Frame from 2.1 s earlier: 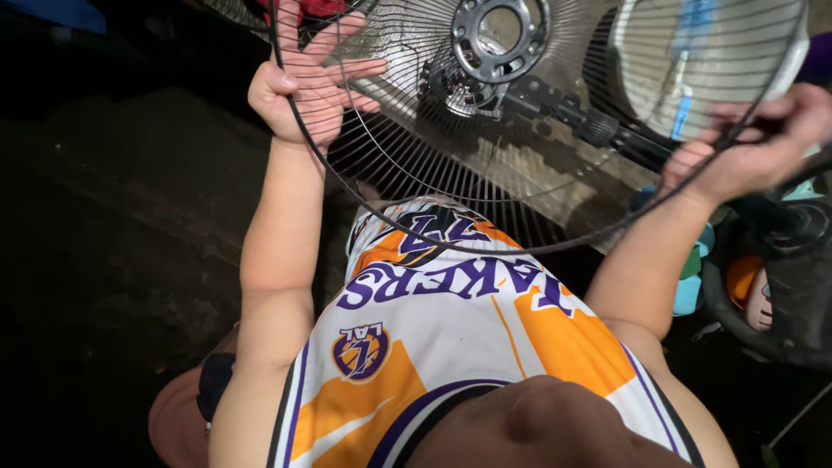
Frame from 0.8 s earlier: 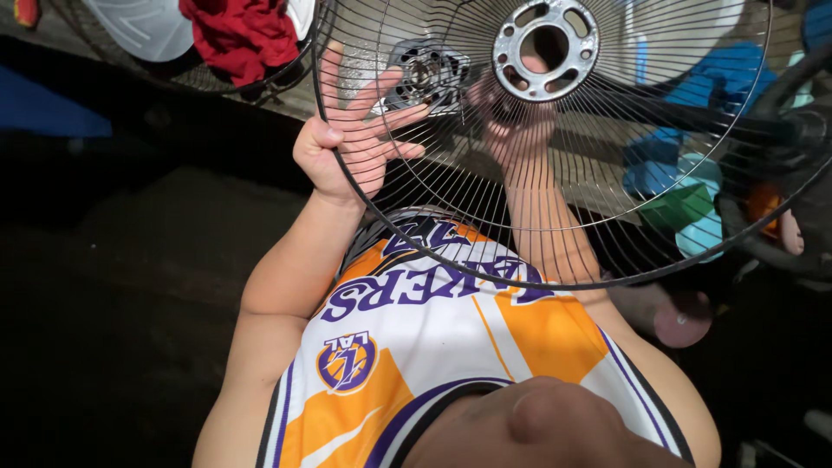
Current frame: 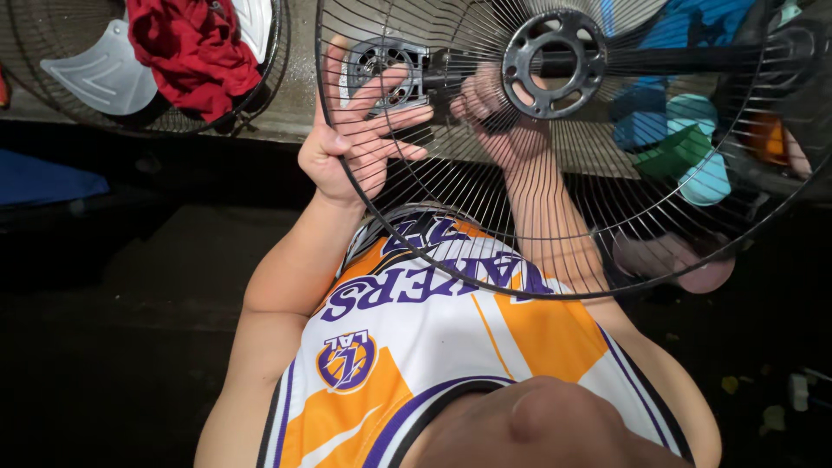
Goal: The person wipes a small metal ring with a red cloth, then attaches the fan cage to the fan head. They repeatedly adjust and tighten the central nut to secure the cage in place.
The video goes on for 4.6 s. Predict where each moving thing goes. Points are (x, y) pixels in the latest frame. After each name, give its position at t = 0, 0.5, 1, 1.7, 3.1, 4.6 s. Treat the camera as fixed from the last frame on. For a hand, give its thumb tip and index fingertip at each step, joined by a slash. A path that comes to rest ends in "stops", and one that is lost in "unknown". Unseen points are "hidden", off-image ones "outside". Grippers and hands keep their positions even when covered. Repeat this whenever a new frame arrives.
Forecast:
black wire fan cage with metal hub: (554, 65) (549, 66) (534, 52) (545, 83) (360, 69) (375, 74)
black plastic ring nut: (499, 118) (504, 131) (532, 142) (577, 182) (548, 68) (487, 79)
left hand: (339, 141)/(336, 41) (335, 133)/(336, 35) (323, 142)/(300, 32) (326, 137)/(322, 29) (255, 177)/(231, 114) (271, 166)/(250, 112)
right hand: (549, 413)/(517, 396) (541, 404)/(511, 390) (528, 399)/(500, 386) (650, 238)/(623, 228) (530, 87)/(542, 53) (479, 104)/(473, 73)

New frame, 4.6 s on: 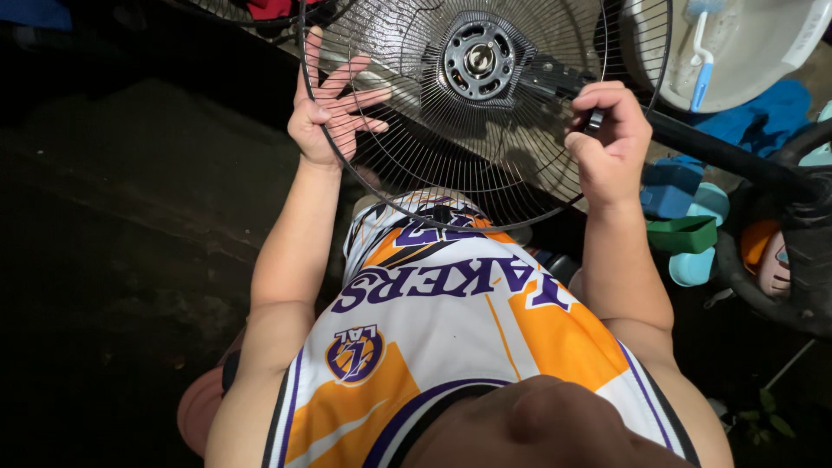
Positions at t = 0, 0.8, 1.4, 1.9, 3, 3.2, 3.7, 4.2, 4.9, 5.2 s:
black plastic ring nut: (593, 121) (568, 119) (561, 120) (557, 123) (561, 67) (526, 59) (486, 53) stops
left hand: (322, 109)/(314, 33) (325, 109)/(317, 41) (318, 86)/(312, 13) (319, 84)/(317, 18) (322, 85)/(332, 27) (325, 84)/(339, 30) (324, 81)/(343, 37) stops
right hand: (571, 140)/(583, 108) (550, 139)/(556, 108) (541, 139)/(547, 109) (539, 143)/(543, 112) (559, 92)/(575, 33) (524, 83)/(530, 24) (491, 80)/(485, 27) (485, 85)/(473, 36) stops

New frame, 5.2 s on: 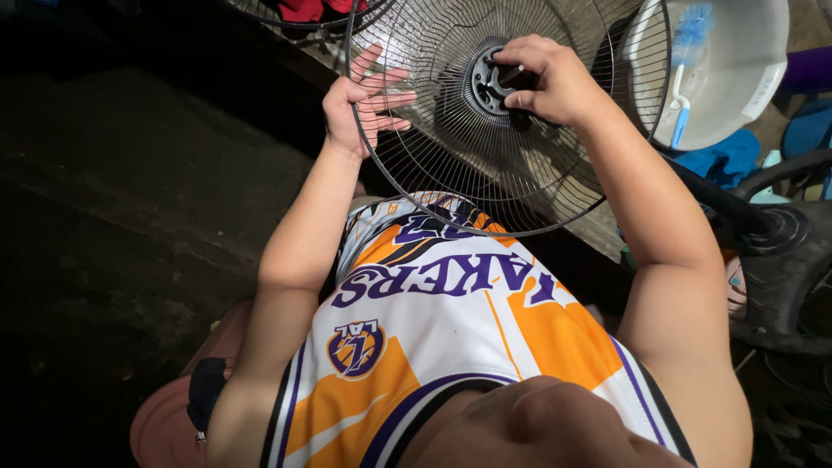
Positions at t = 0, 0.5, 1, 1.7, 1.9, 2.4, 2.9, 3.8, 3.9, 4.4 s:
right hand: (508, 106)/(499, 57) (496, 108)/(514, 57) (509, 114)/(508, 48) (521, 108)/(504, 48) (519, 106)/(502, 58) (512, 105)/(509, 57) (500, 100)/(523, 62) (503, 102)/(504, 54) (501, 102)/(508, 54) (491, 100)/(525, 58)

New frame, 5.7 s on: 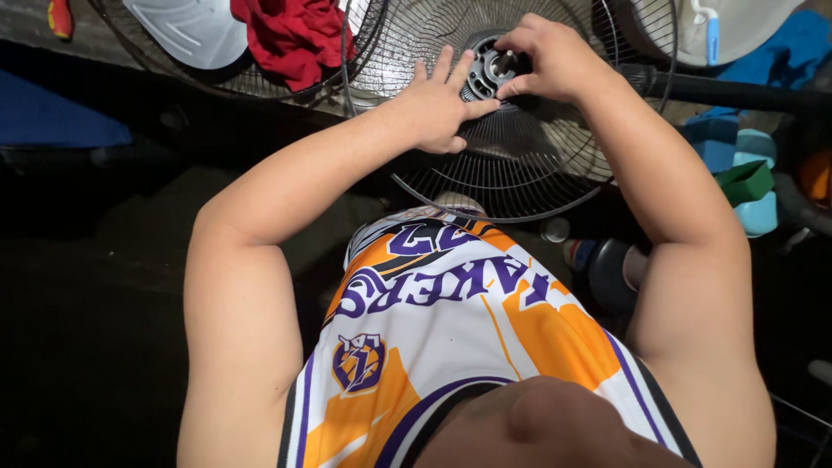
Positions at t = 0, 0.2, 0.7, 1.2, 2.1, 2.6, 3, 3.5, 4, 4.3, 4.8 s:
left hand: (457, 147)/(496, 104) (455, 146)/(497, 103) (457, 149)/(498, 105) (460, 146)/(499, 101) (460, 144)/(499, 103) (493, 89)/(486, 33) (508, 78)/(498, 44) (501, 85)/(502, 48) stops
right hand: (504, 99)/(501, 46) (506, 98)/(501, 44) (508, 97)/(492, 51) (494, 90)/(505, 39) (516, 101)/(499, 43) (618, 73)/(654, 21) (621, 108)/(679, 53) (654, 103)/(629, 86) (651, 131)/(683, 110) (573, 159)/(585, 119) (646, 128)/(716, 95)

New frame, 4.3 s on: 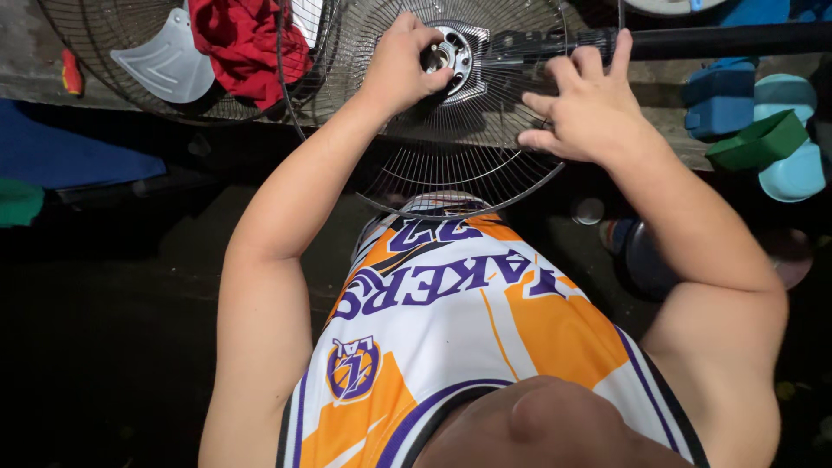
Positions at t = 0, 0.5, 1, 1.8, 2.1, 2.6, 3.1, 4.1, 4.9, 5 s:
left hand: (446, 74)/(438, 39) (445, 72)/(439, 37) (447, 76)/(441, 35) (447, 78)/(440, 38) (445, 78)/(440, 39) (448, 77)/(440, 38) (447, 79)/(440, 40) (441, 79)/(448, 2) (456, 75)/(425, 41) (457, 74)/(426, 43)
right hand: (525, 143)/(530, 98) (600, 98)/(675, 48) (577, 105)/(584, 85) (601, 106)/(594, 107) (573, 117)/(570, 98) (563, 106)/(563, 108) (628, 33)/(630, 36) (602, 84)/(629, 33) stops

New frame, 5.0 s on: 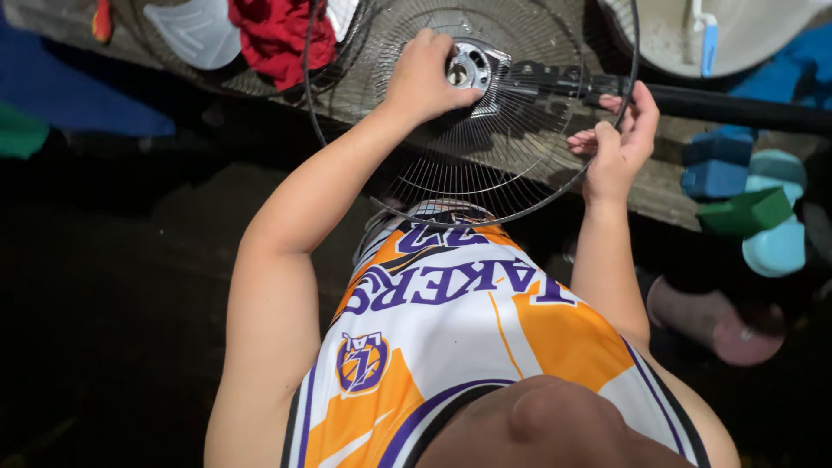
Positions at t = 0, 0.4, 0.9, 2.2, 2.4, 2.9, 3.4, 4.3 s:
left hand: (473, 93)/(449, 58) (474, 92)/(451, 55) (477, 94)/(453, 58) (476, 96)/(459, 55) (471, 101)/(469, 56) (468, 103)/(464, 57) (462, 98)/(468, 49) (483, 86)/(451, 59)
right hand: (605, 126)/(637, 86) (599, 122)/(634, 82) (598, 116)/(621, 86) stops

